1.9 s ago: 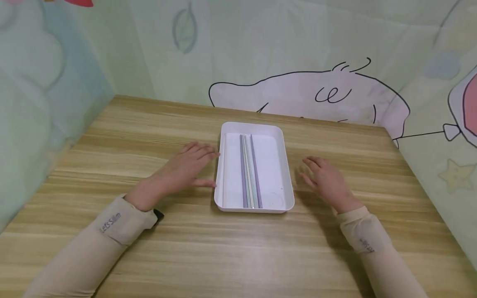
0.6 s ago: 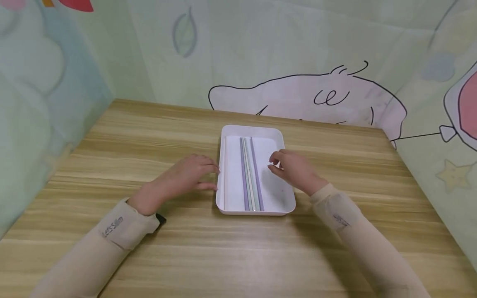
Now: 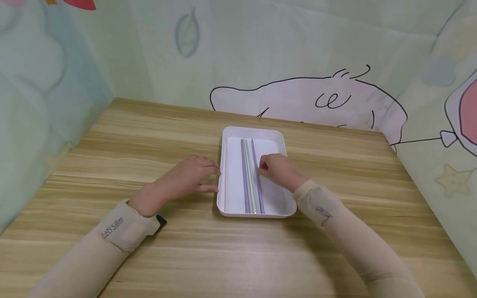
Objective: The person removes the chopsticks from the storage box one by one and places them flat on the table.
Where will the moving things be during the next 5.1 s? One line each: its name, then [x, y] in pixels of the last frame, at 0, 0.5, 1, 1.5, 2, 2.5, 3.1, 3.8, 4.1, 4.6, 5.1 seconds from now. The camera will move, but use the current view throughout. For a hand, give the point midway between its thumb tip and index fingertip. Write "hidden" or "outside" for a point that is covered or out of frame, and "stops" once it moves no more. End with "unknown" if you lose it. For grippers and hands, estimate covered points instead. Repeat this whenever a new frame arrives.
purple chopstick: [258, 175] [258, 176] [258, 176] [260, 176] [261, 176] [270, 172] [282, 169] [295, 170] [296, 171] [294, 178] [294, 178]
right hand: [252, 170] [250, 172] [250, 174] [251, 175] [252, 174] [261, 169] [274, 165] [285, 166] [287, 170] [284, 174] [284, 175]

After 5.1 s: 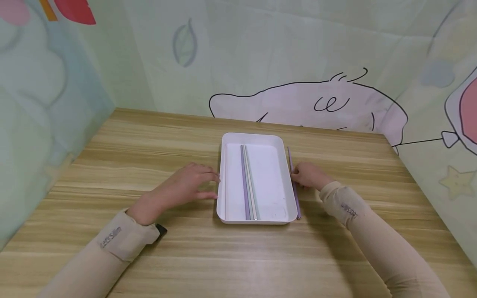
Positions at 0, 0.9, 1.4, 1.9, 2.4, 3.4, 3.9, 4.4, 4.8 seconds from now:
right hand: [283, 179] [287, 174] [282, 166] [265, 166] [249, 172] [246, 183] [246, 182] [248, 182] [251, 180]

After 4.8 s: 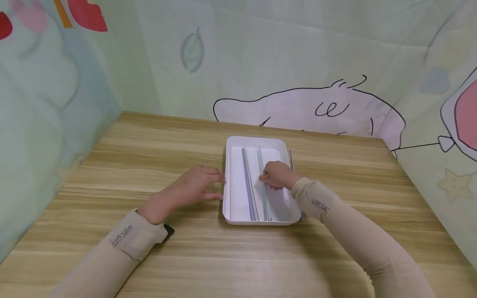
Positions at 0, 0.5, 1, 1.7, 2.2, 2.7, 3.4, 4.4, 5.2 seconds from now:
pale green chopstick: [265, 184] [270, 179] [278, 178] [287, 177] [291, 177] [296, 178] [301, 184] stops
right hand: [255, 181] [259, 177] [268, 176] [276, 174] [281, 173] [287, 175] [291, 180] stops

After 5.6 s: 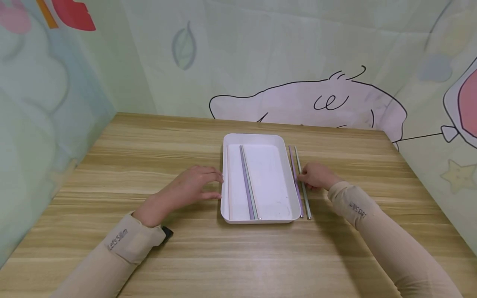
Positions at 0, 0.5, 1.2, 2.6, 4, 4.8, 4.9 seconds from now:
right hand: [292, 181] [291, 181] [292, 180] [290, 165] [249, 176] [242, 179] [243, 178]

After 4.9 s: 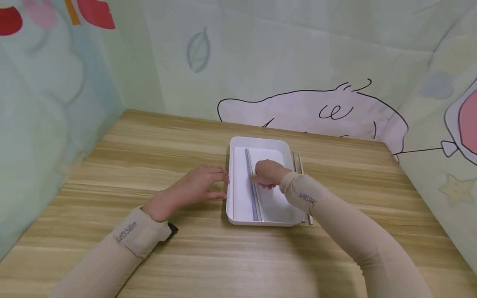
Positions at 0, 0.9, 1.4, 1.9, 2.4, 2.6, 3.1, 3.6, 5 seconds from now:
cream white chopstick: [256, 185] [256, 185] [257, 185] [260, 184] [266, 183] [268, 182] [275, 181] [281, 181] [304, 180]
right hand: [249, 181] [249, 182] [251, 181] [253, 179] [258, 179] [260, 178] [266, 177] [272, 176] [295, 177]

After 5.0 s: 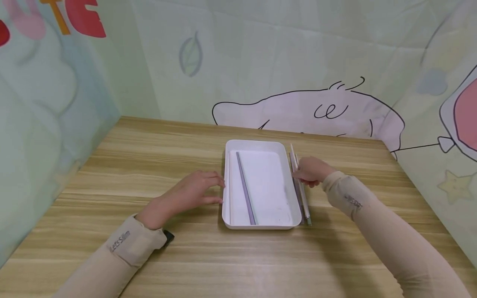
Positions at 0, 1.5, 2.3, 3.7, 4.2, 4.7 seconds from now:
cream white chopstick: [300, 180] [309, 189] stops
right hand: [291, 178] [301, 189] [300, 189] [289, 177] [274, 175] [259, 179]

